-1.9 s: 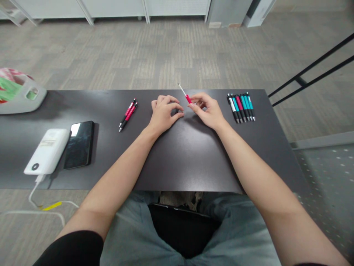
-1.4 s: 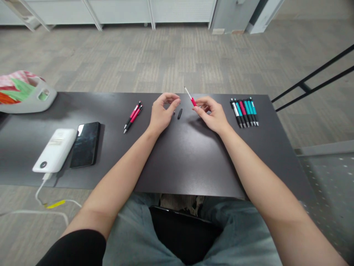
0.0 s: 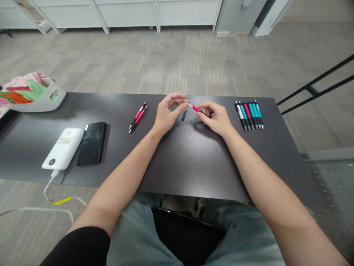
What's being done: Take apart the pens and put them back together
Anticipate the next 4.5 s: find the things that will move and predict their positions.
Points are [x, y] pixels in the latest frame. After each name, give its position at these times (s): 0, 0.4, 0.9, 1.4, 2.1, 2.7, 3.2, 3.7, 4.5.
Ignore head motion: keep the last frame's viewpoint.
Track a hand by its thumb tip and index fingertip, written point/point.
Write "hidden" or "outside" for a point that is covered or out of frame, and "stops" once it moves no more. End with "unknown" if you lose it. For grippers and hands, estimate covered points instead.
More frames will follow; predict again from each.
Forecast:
black pen grip: [184, 115] [184, 115] [184, 99] [175, 95] [177, 98] [177, 99] [188, 105] [190, 105] [191, 107]
left hand: [190, 105]/[184, 97] [185, 117]/[184, 110] [183, 98]/[184, 99] [172, 85]/[167, 95] [177, 86]/[170, 97] [176, 86]/[171, 97] [189, 96]/[184, 102] [191, 99]/[182, 104] [192, 104]/[187, 105]

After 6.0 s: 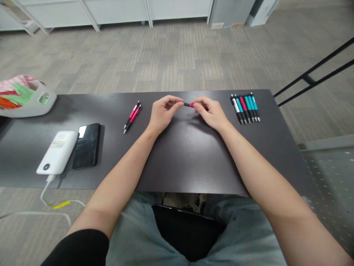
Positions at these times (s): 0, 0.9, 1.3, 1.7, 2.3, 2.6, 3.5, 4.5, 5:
left hand: [188, 101]/[181, 103] [188, 102]/[182, 105] [188, 106]/[181, 99] [175, 114]/[172, 111] [182, 101]/[178, 98] [184, 103]/[179, 101] [186, 104]/[180, 102] [189, 103]/[179, 109] [186, 101]/[177, 111]

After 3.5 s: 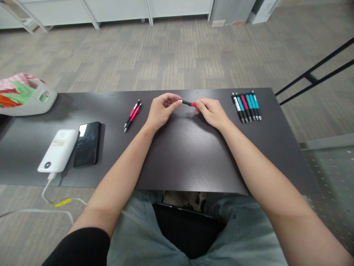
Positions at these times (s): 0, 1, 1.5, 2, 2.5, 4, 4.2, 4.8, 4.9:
red pen barrel with refill: [194, 105] [192, 106] [192, 106] [192, 106] [195, 95] [231, 109] stops
black pen grip: [186, 103] [187, 105] [186, 104] [186, 105] [184, 97] [236, 118] stops
left hand: [187, 102]/[180, 101] [190, 101]/[180, 108] [187, 99]/[178, 110] [188, 103]/[178, 109] [180, 96]/[175, 103] [181, 103]/[181, 109] [182, 103]/[181, 111] [182, 103]/[179, 114] [182, 102]/[178, 114]
right hand: [189, 104]/[190, 109] [187, 106]/[189, 112] [186, 107]/[189, 111] [187, 106]/[189, 112] [199, 93]/[202, 92] [228, 106]/[229, 105] [229, 107]/[229, 107] [231, 104]/[232, 105] [232, 105]/[233, 105]

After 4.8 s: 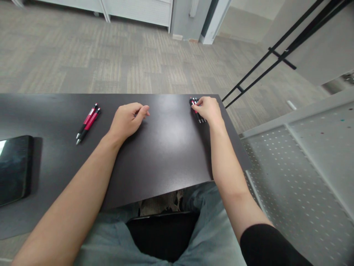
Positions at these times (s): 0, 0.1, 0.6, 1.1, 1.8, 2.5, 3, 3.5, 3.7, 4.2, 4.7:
red click pen: [90, 124] [90, 124] hidden hidden [152, 111] [166, 102] [158, 111] [159, 109] [158, 107] [158, 109] [161, 107]
black pen grip: [82, 135] [82, 135] hidden hidden [162, 119] [155, 102] [150, 103] [150, 102] [150, 102] [151, 105] [154, 104]
left hand: [149, 106]/[147, 118] [150, 106]/[147, 118] [111, 102]/[105, 99] [110, 104]/[107, 108] [139, 89]/[129, 94] [153, 102]/[149, 102] [145, 91]/[149, 94] [144, 89]/[147, 97] [145, 89]/[148, 98] [149, 91]/[145, 102] [134, 104]/[133, 102]
right hand: [194, 107]/[194, 108] [194, 108]/[195, 108] [191, 103]/[195, 105] [183, 103]/[184, 106] [152, 116]/[155, 116] [162, 97]/[169, 104] [151, 101]/[157, 119] [147, 110]/[159, 116] [151, 105]/[157, 114] [148, 109]/[157, 112] [153, 104]/[160, 112]

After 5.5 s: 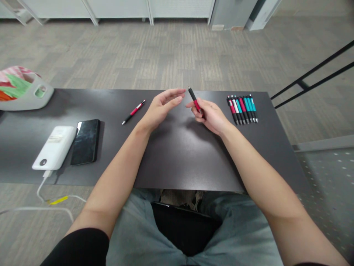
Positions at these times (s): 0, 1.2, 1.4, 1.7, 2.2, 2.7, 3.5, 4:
red click pen: [197, 106] [188, 104] [189, 103] [191, 107] [191, 106] [192, 107] [198, 106] [198, 107]
black pen grip: [192, 95] [182, 96] [182, 97] [183, 100] [184, 101] [178, 95] [173, 103] [170, 108]
left hand: [184, 99]/[182, 93] [188, 93]/[183, 97] [189, 94]/[181, 100] [192, 94]/[181, 101] [194, 92]/[181, 100] [186, 86]/[176, 94] [176, 104]/[175, 102] [171, 118]/[171, 103]
right hand: [189, 94]/[189, 108] [184, 104]/[186, 109] [184, 104]/[188, 108] [180, 108]/[188, 108] [181, 105]/[190, 109] [182, 106]/[187, 107] [188, 105]/[190, 107] [187, 105]/[190, 108]

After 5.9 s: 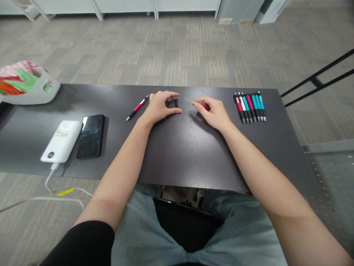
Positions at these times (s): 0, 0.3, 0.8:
left hand: [180, 112]/[179, 97] [179, 112]/[179, 97] [189, 108]/[188, 103]

